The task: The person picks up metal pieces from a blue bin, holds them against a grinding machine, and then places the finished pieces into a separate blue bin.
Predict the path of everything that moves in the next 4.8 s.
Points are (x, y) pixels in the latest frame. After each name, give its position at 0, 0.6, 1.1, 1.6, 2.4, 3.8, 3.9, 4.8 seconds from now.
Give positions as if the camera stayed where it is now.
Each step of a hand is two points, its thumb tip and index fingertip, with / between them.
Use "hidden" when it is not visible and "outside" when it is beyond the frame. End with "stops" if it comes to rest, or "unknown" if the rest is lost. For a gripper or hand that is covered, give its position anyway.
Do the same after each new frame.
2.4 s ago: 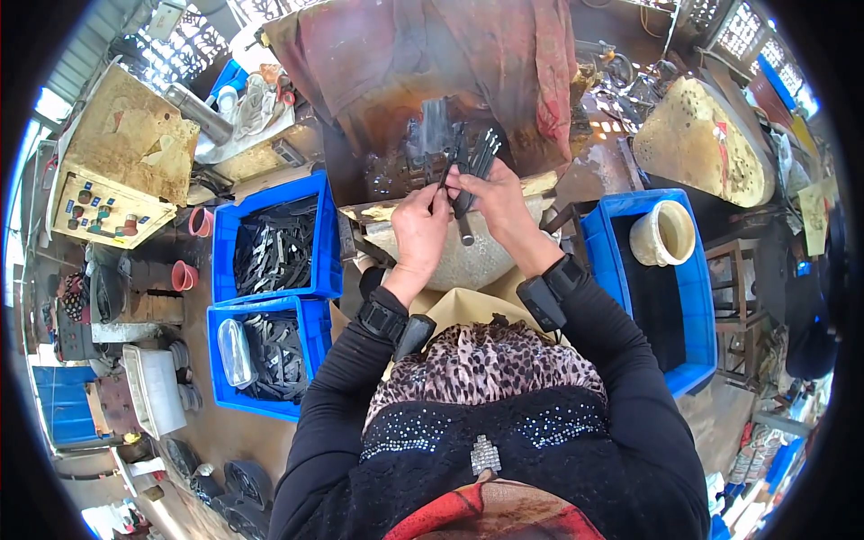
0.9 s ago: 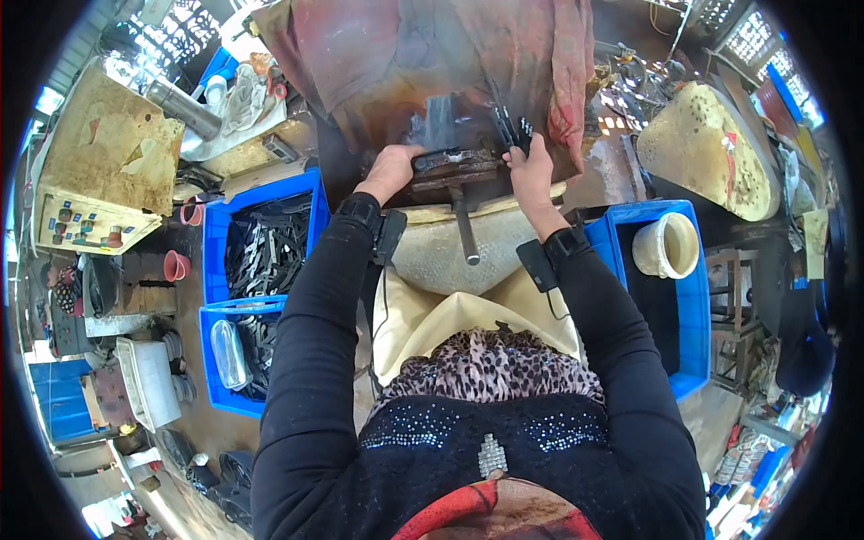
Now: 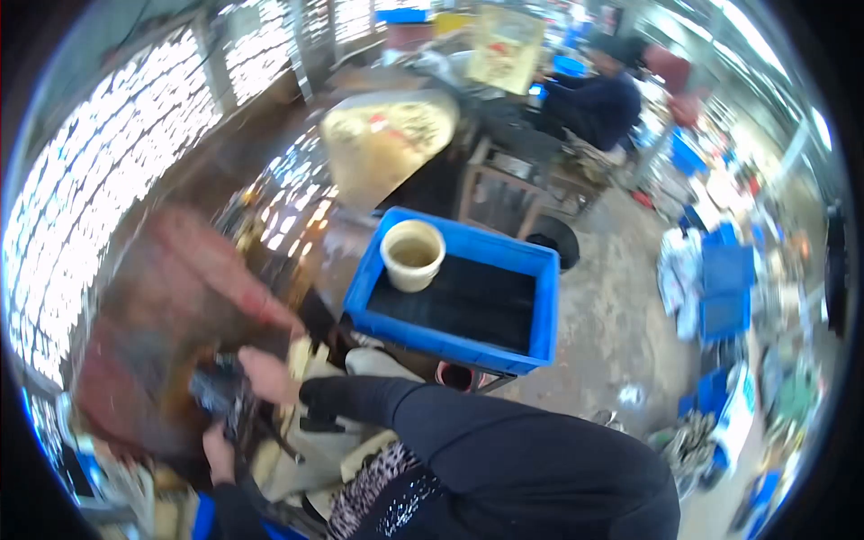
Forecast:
bunch of dark metal blades: (232, 362) (238, 346) (247, 338) (240, 342) (224, 402) (436, 309) (481, 302) (450, 293)
left hand: (225, 431)/(228, 419) (300, 451)/(297, 432) (189, 382)/(174, 371) (146, 343)/(135, 330) (228, 420)/(227, 407) (258, 417)/(253, 403) (243, 424)/(237, 413) (274, 411)/(275, 403)
right hand: (246, 369)/(246, 364) (260, 360)/(255, 347) (260, 347)/(259, 339) (257, 352)/(256, 343) (241, 415)/(233, 405) (452, 315)/(456, 319) (491, 303)/(495, 309) (459, 302)/(461, 305)

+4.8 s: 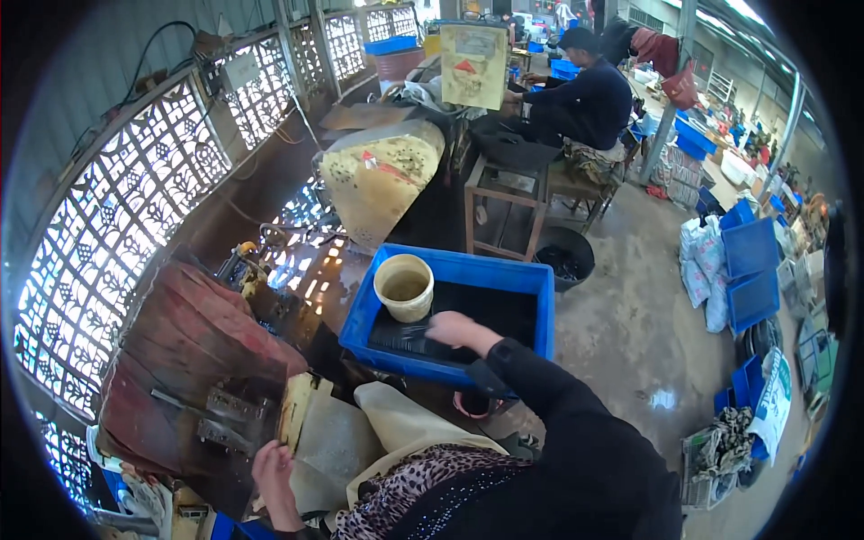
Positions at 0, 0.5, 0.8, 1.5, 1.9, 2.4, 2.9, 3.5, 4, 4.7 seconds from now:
bunch of dark metal blades: (421, 329) (288, 432) (281, 442) (244, 450) (252, 460) (258, 463) (352, 382) (413, 313) (411, 302) (409, 287)
left hand: (269, 449)/(271, 443) (270, 432)/(279, 427) (269, 439)/(274, 441) (240, 451)/(243, 451) (242, 456)/(248, 458) (263, 459)/(266, 463) (244, 471)/(241, 466) (240, 489)/(236, 482) (239, 506)/(236, 501) (244, 503)/(244, 499)
right hand: (430, 337)/(435, 339) (310, 437)/(296, 424) (304, 454)/(291, 436) (255, 440)/(254, 427) (277, 464)/(262, 453) (288, 467)/(290, 454) (367, 392)/(376, 392) (423, 323)/(430, 327) (405, 287)/(407, 289) (415, 297)/(420, 307)

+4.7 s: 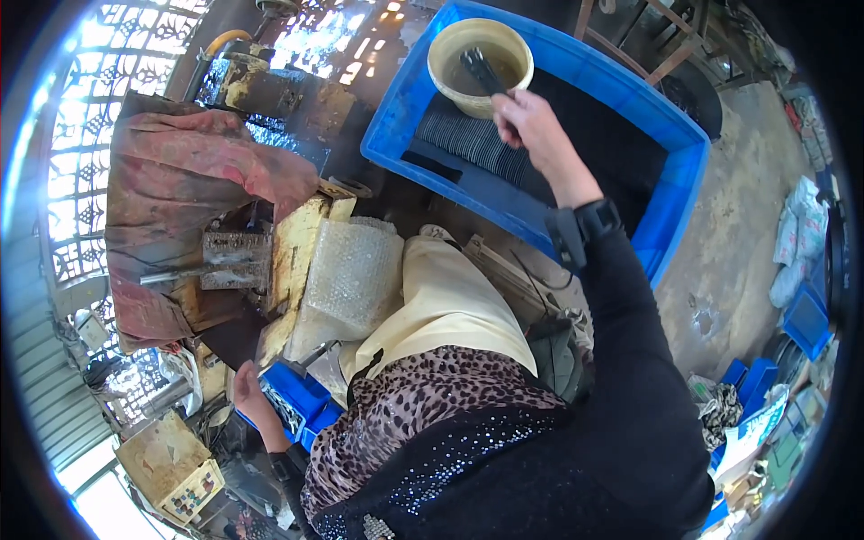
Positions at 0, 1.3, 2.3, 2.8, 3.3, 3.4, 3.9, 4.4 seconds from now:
bunch of dark metal blades: (486, 77) (431, 158) hidden hidden hidden hidden hidden hidden
left hand: (249, 371)/(249, 364) (259, 332)/(260, 322) (281, 319)/(286, 315) (251, 322)/(252, 314) (242, 354)/(236, 346) (247, 362)/(241, 355) (267, 374)/(261, 367) (271, 372)/(266, 365)
right hand: (494, 97)/(500, 115) (450, 156)/(451, 154) (482, 177)/(480, 174) (421, 152)/(429, 145) (184, 272)/(184, 245) (171, 289)/(165, 260) (146, 293)/(130, 266) (149, 280)/(132, 265)

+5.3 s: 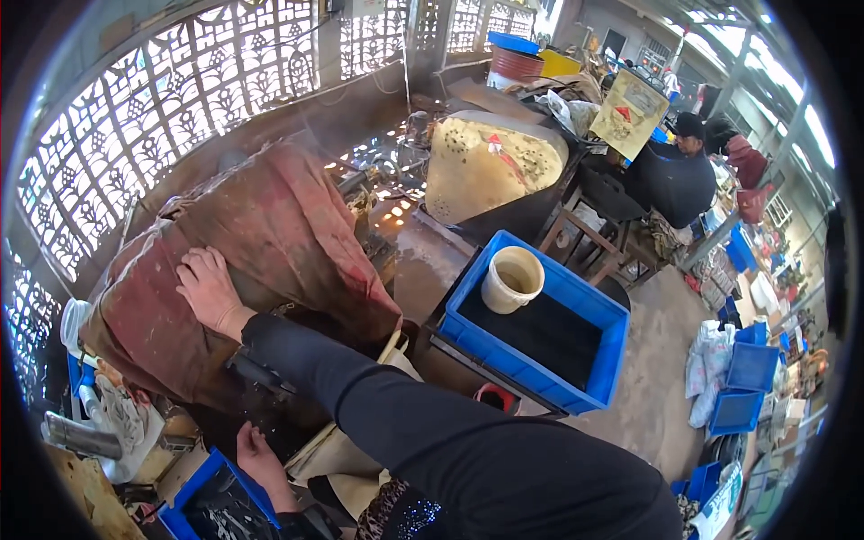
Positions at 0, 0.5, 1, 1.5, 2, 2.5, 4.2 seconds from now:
dark flat metal blade: hidden hidden hidden hidden (282, 376) (304, 359) hidden
left hand: (254, 433)/(250, 423) (261, 431)/(254, 424) (259, 425)/(248, 418) (272, 411)/(262, 397) (276, 409)/(277, 409) (318, 425)/(315, 433) (203, 511)/(194, 496)
right hand: (181, 291)/(180, 269) (187, 287)/(180, 268) (211, 293)/(184, 281) (342, 441)/(323, 450) (371, 461)/(359, 466) (299, 381)/(299, 381) (338, 343)/(346, 336)

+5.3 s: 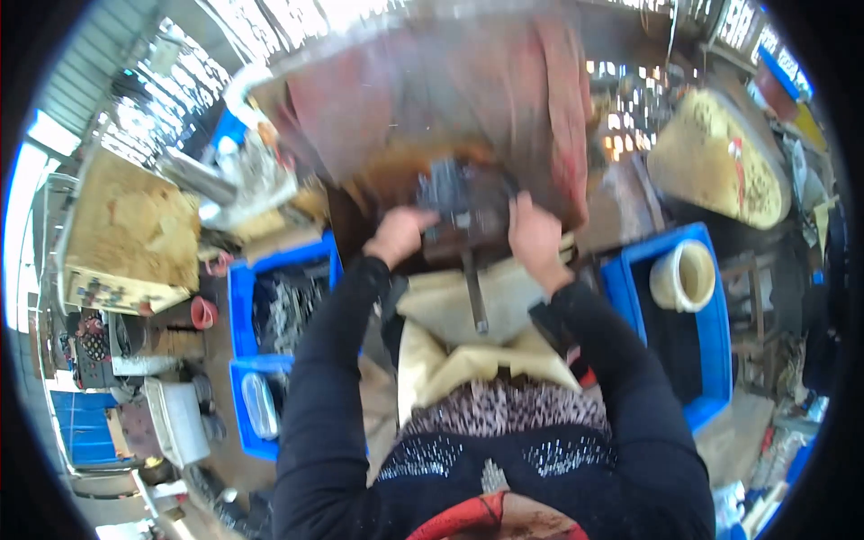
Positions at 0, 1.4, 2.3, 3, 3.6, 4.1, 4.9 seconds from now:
dark flat metal blade: (513, 189) (509, 190) (487, 194) (507, 191) (507, 192) (507, 193) (525, 170)
dark flat metal blade: (435, 219) (438, 171) (397, 119) (401, 221) hidden hidden hidden
left hand: (418, 229)/(438, 219) (451, 204)/(447, 183) (397, 157)/(385, 134) (397, 242)/(390, 227) (389, 243)/(383, 228) (297, 375)/(286, 366) (306, 426)/(301, 418)
right hand: (513, 205)/(521, 210) (511, 208)/(519, 214) (498, 214)/(502, 214) (504, 211)/(508, 210) (509, 206)/(514, 213) (513, 210)/(521, 213) (532, 190)/(535, 185)

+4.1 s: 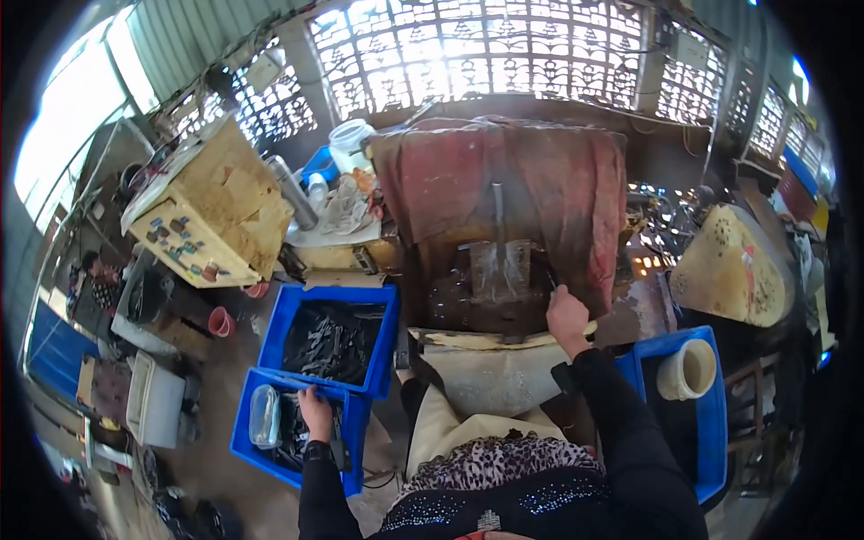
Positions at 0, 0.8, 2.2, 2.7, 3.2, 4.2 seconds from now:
dark flat metal blade: (552, 281) (568, 267) (565, 280) (559, 283) (551, 287) hidden
left hand: (320, 396)/(313, 384) (307, 447)/(304, 439) (345, 365)/(344, 364) (335, 370)/(330, 367) (340, 313)/(338, 299) (454, 299)/(460, 289)
right hand: (555, 295)/(560, 299) (571, 284)/(573, 281) (563, 292)/(571, 291) (536, 300)/(540, 300) (553, 301)/(555, 298) (545, 299)/(545, 297)

